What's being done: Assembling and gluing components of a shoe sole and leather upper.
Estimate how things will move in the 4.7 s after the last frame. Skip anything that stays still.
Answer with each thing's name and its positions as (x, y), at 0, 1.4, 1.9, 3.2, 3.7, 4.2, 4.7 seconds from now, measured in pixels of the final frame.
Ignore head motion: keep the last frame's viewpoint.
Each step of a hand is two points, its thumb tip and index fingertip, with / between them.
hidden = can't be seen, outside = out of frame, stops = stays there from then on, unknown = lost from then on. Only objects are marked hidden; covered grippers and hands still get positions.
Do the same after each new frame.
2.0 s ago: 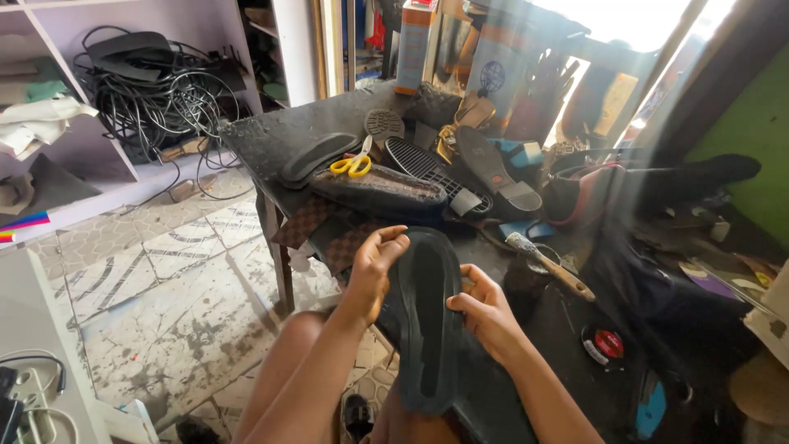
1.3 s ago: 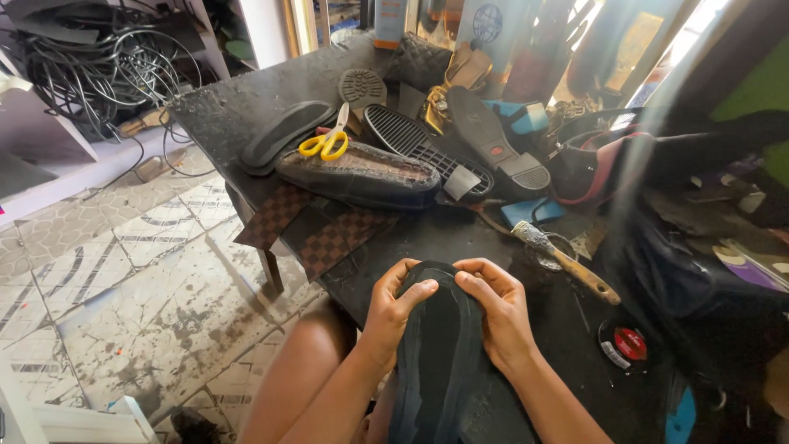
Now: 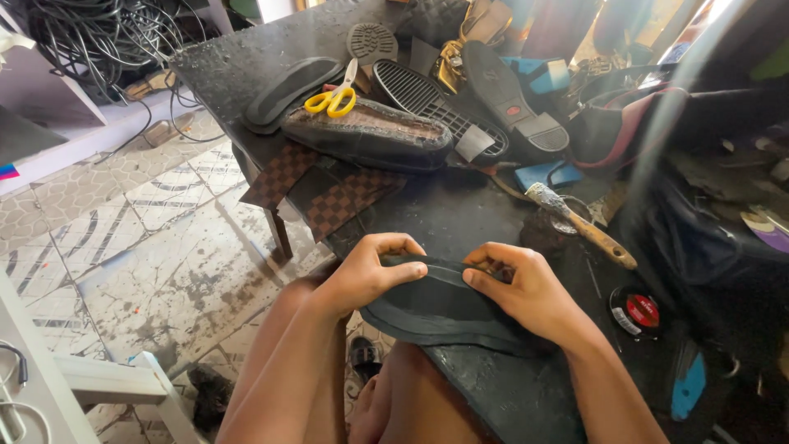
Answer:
black leather-covered insole: (454, 308) (443, 309) (441, 307) (470, 316) (471, 310) stops
left hand: (424, 272)/(423, 266) (431, 283)/(432, 270) (431, 283)/(431, 275) (436, 286)/(450, 273) (460, 301)/(457, 275) (461, 295)/(457, 269) (461, 296)/(461, 277)
right hand: (465, 277)/(465, 272) (458, 278)/(456, 273) (462, 285)/(452, 275) (489, 288)/(489, 276) (474, 282)/(474, 278) (477, 293)/(470, 278) (480, 307)/(469, 289)

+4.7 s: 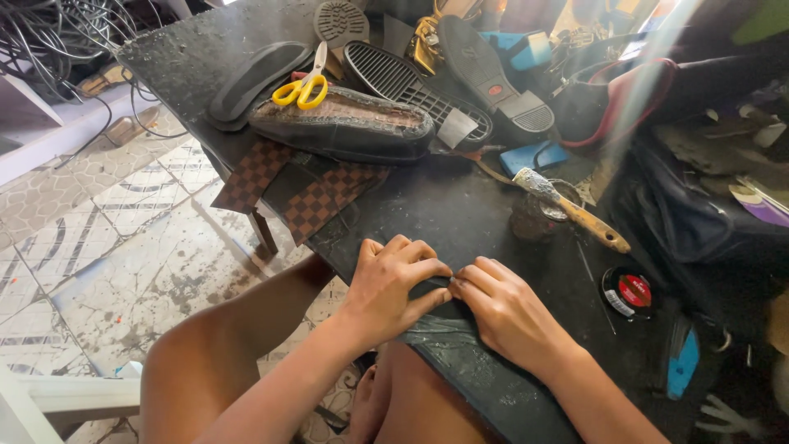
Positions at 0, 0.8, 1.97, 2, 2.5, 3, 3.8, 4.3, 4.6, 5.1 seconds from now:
black leather-covered insole: (452, 308) (457, 320) (480, 323) (480, 322) (473, 316) (475, 318) (462, 316) (460, 313) (458, 313) (460, 320)
left hand: (446, 297)/(445, 277) (450, 305)/(451, 289) (449, 311)/(448, 289) (450, 311)/(449, 289) (445, 306)/(448, 287) (444, 304)/(447, 291) (463, 306)/(456, 281) (464, 303)/(460, 282) (459, 300)/(457, 289) (453, 309)/(463, 286)
right hand: (466, 308)/(453, 290) (473, 315)/(466, 294) (525, 294)/(511, 280) (521, 294)/(507, 280) (516, 285)/(507, 274) (511, 287)/(506, 276) (479, 289)/(479, 284) (491, 307)/(474, 285) (488, 315)/(476, 298) (489, 321)/(476, 301)

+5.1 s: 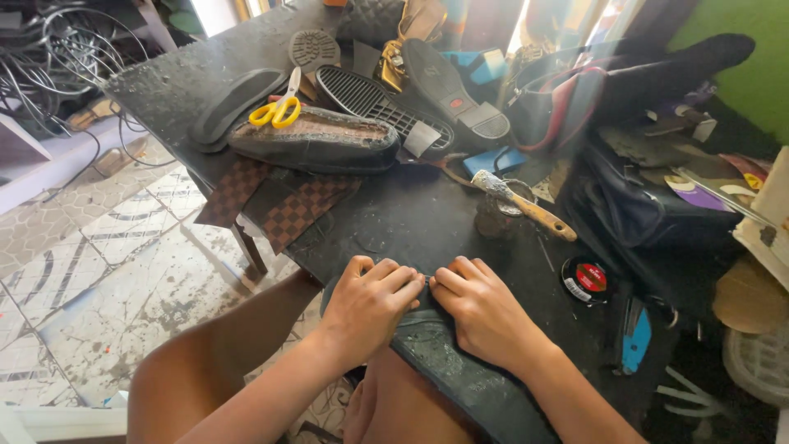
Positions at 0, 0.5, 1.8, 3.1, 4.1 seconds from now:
left hand: (414, 303)/(422, 281) (402, 322)/(427, 288) (442, 303)/(452, 287) (465, 316)/(468, 302) (480, 324)/(480, 284)
right hand: (447, 311)/(435, 293) (469, 293)/(468, 277) (480, 305)/(461, 285) (499, 304)/(490, 296) (509, 288)/(512, 286)

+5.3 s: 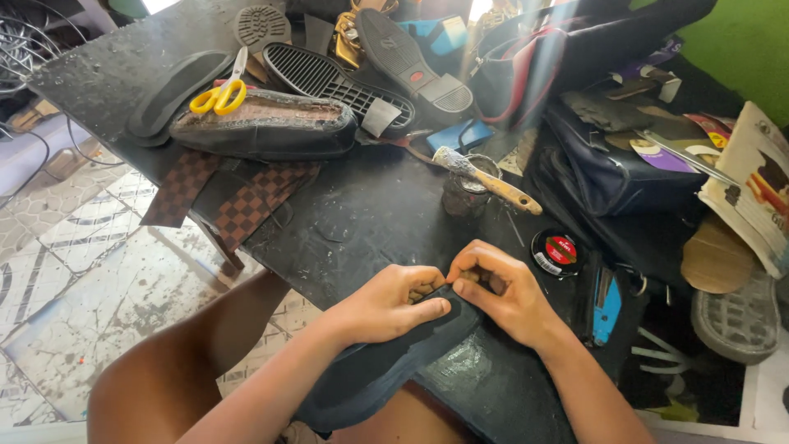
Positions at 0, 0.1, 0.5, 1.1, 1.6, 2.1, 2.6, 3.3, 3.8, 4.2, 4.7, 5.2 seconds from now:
black leather-covered insole: (385, 356) (385, 356) (385, 359) (381, 367) (395, 361) (387, 365) (385, 363) (396, 364) (396, 368) (409, 369) (405, 374) (397, 364)
left hand: (447, 307)/(434, 305) (449, 308)/(436, 303) (446, 307)/(437, 299) (445, 307)/(440, 300) (449, 301)/(443, 300) (448, 310)/(441, 296) (447, 309)/(438, 295) (451, 297)/(449, 298) (449, 289)/(446, 298) (449, 295)/(452, 294) (452, 304)/(446, 297) (448, 298)/(444, 295)
right hand: (455, 288)/(456, 282) (452, 288)/(457, 285) (456, 288)/(454, 280) (471, 314)/(453, 297) (461, 285)/(455, 279) (454, 288)/(458, 288) (461, 298)/(450, 284) (464, 285)/(459, 274) (459, 294)/(456, 274) (465, 288)/(460, 272) (459, 284)/(456, 278) (452, 282)/(456, 275)

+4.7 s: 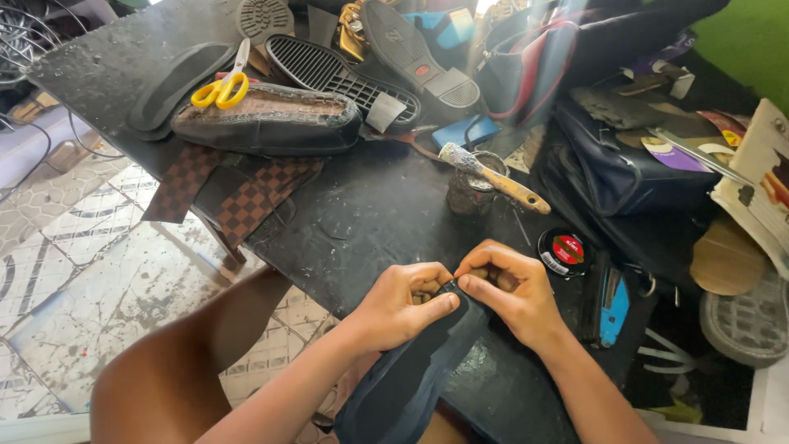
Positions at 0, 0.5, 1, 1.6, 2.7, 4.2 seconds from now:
black leather-covered insole: (409, 372) (401, 363) (410, 354) (409, 356) (406, 364) (411, 353)
left hand: (457, 303)/(450, 295) (452, 296)/(449, 294) (447, 286)/(446, 282) (456, 286)/(452, 285) (453, 287)/(449, 285) (456, 281)/(448, 279)

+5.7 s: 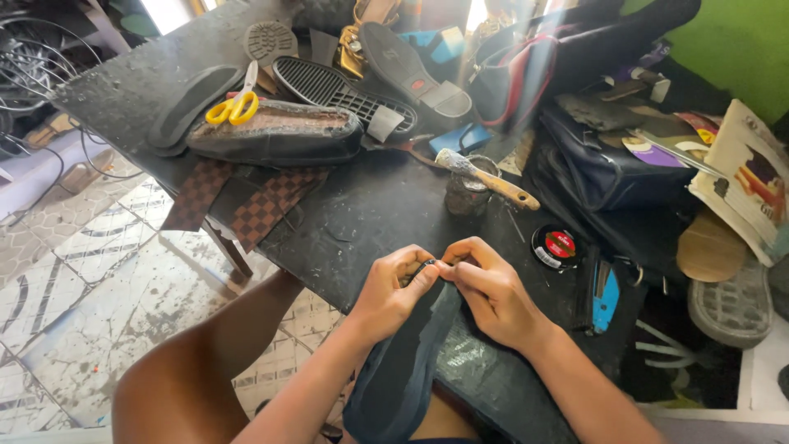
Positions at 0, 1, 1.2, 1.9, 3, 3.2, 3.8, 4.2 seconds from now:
black leather-covered insole: (402, 354) (413, 338) (414, 335) (406, 342) (419, 342) (419, 344) (438, 351) (446, 349)
left hand: (438, 268)/(440, 270) (439, 265)/(436, 266) (438, 265)/(436, 265) (429, 255)/(431, 267) (418, 252)/(425, 261) (419, 249)/(428, 260) (435, 250)/(439, 260) (441, 251)/(444, 262)
right hand: (455, 278)/(449, 276) (456, 266)/(452, 257) (453, 262)/(451, 258) (453, 277)/(439, 259) (471, 255)/(460, 234) (448, 271)/(447, 265) (453, 267)/(451, 259) (460, 256)/(455, 245)

